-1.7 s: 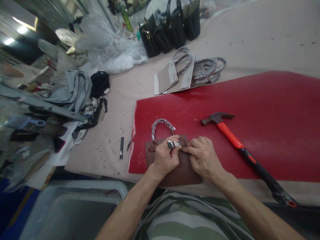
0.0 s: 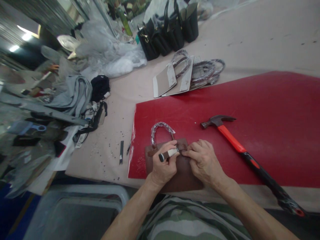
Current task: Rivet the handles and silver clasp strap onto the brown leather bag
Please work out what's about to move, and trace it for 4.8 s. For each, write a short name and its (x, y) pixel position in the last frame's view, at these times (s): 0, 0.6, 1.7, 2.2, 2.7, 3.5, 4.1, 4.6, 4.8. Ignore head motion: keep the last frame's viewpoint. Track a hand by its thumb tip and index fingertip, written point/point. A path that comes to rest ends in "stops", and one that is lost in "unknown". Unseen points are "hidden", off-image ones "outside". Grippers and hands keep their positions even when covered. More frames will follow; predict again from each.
metal punch tool: (169, 154) (171, 147) (168, 155) (171, 150) (173, 149) (178, 142) (180, 140) (178, 142) (181, 140)
claw hammer with red and black handle: (242, 151) (242, 151) (242, 151) (242, 151) (242, 151) (240, 152) outside (263, 155) (252, 155)
right hand: (191, 155)/(182, 155) (190, 154)/(183, 156) (191, 154)/(183, 155) (191, 154)/(183, 155) (191, 154)/(183, 155) (237, 152)/(239, 151) (260, 153)/(263, 165) unknown

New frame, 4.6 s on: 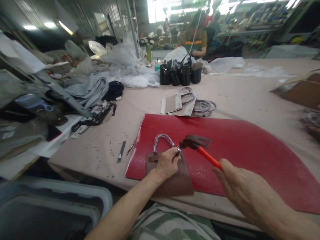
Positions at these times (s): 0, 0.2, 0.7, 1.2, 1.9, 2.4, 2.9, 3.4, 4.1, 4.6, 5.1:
metal punch tool: (178, 152) (180, 150) (181, 150) (149, 142) (112, 143) (122, 146) (118, 152) stops
claw hammer with red and black handle: (236, 166) (229, 168) (216, 168) stops
brown leather bag panel with handle and clasp: (170, 175) (170, 175) (170, 175) (169, 174) (168, 173) (169, 173) (168, 173) (168, 174) (160, 147) stops
left hand: (178, 157)/(181, 155) (178, 157)/(181, 157) (179, 156)/(182, 157) (160, 146)/(160, 144) (123, 147)/(123, 151) (126, 153)/(126, 155) (158, 160)/(156, 160) (170, 151)/(175, 150) (149, 164)/(150, 160) (156, 164)/(156, 163) (153, 166)/(156, 165)

